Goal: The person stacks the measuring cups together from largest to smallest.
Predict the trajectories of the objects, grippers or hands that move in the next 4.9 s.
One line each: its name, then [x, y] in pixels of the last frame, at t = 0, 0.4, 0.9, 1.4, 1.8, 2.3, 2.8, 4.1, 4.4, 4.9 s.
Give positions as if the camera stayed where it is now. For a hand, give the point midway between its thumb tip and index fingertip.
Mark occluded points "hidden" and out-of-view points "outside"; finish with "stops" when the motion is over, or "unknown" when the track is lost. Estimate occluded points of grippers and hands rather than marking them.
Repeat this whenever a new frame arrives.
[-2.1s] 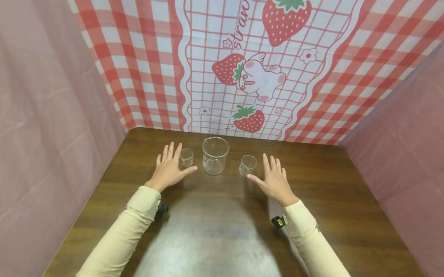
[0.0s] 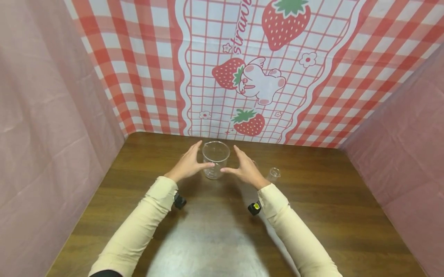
large glass beaker: [216, 160] [216, 160] [215, 160] [215, 160] [215, 159] [216, 159] [221, 165] [227, 185] [227, 188] [227, 193]
left hand: [212, 152] [213, 152] [215, 152] [214, 153] [215, 152] [216, 152] [220, 158] [226, 180] [227, 183] [228, 189]
right hand: [232, 157] [228, 157] [225, 157] [225, 157] [224, 156] [228, 158] [231, 164] [237, 184] [237, 186] [237, 190]

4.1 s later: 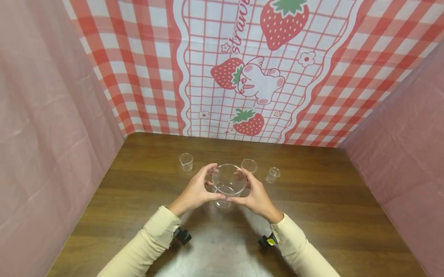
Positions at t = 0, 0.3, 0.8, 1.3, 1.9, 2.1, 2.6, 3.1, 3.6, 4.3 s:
large glass beaker: [227, 185] [227, 188] [226, 192] [226, 196] stops
left hand: [225, 180] [227, 183] [227, 189] stops
right hand: [236, 184] [236, 185] [236, 190] [236, 194] [236, 194] [235, 194] [236, 194] [237, 188] [241, 175] [248, 164]

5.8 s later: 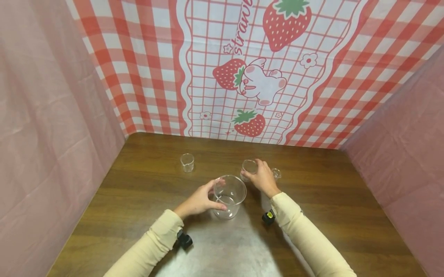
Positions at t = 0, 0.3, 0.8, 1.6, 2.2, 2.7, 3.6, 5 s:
medium glass beaker: [249, 170] [249, 171] [249, 171] [248, 170] [247, 168] [246, 164] [240, 168] [229, 186]
right hand: [253, 166] [252, 165] [252, 165] [250, 166] [250, 163] [249, 160] [244, 164] [232, 182]

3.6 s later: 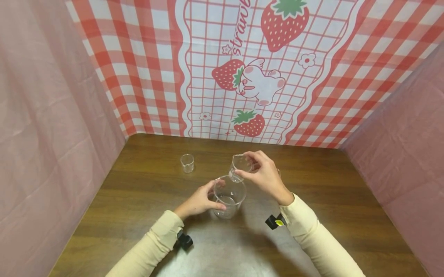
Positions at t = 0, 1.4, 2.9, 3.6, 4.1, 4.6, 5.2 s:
medium glass beaker: [240, 168] [229, 186] [225, 194] [223, 197] stops
right hand: [244, 164] [232, 182] [228, 191] [226, 194] stops

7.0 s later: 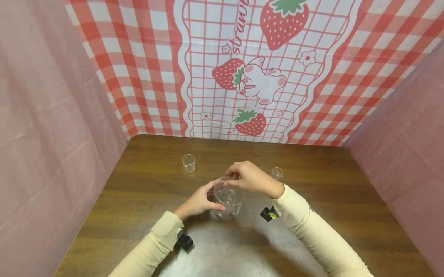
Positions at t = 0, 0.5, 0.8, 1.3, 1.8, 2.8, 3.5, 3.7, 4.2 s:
small glass beaker: [189, 163] [189, 163] [189, 163] [189, 163] [189, 163] [189, 162] [191, 163] [191, 163] [198, 162]
right hand: [229, 181] [232, 168] [229, 163] [217, 160] [206, 156] [193, 159] [194, 159] [193, 160] [200, 160]

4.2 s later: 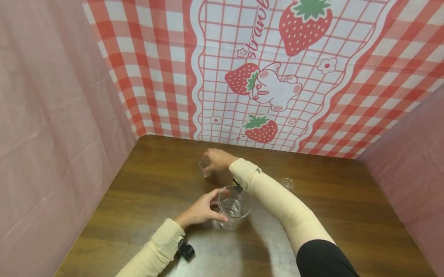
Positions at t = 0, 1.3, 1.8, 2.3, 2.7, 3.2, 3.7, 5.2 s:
small glass beaker: [205, 168] [216, 164] [218, 162] [219, 156] [222, 156] [225, 157] [228, 159] [227, 169]
right hand: [208, 165] [219, 160] [221, 158] [222, 153] [224, 152] [228, 153] [230, 156] [229, 165]

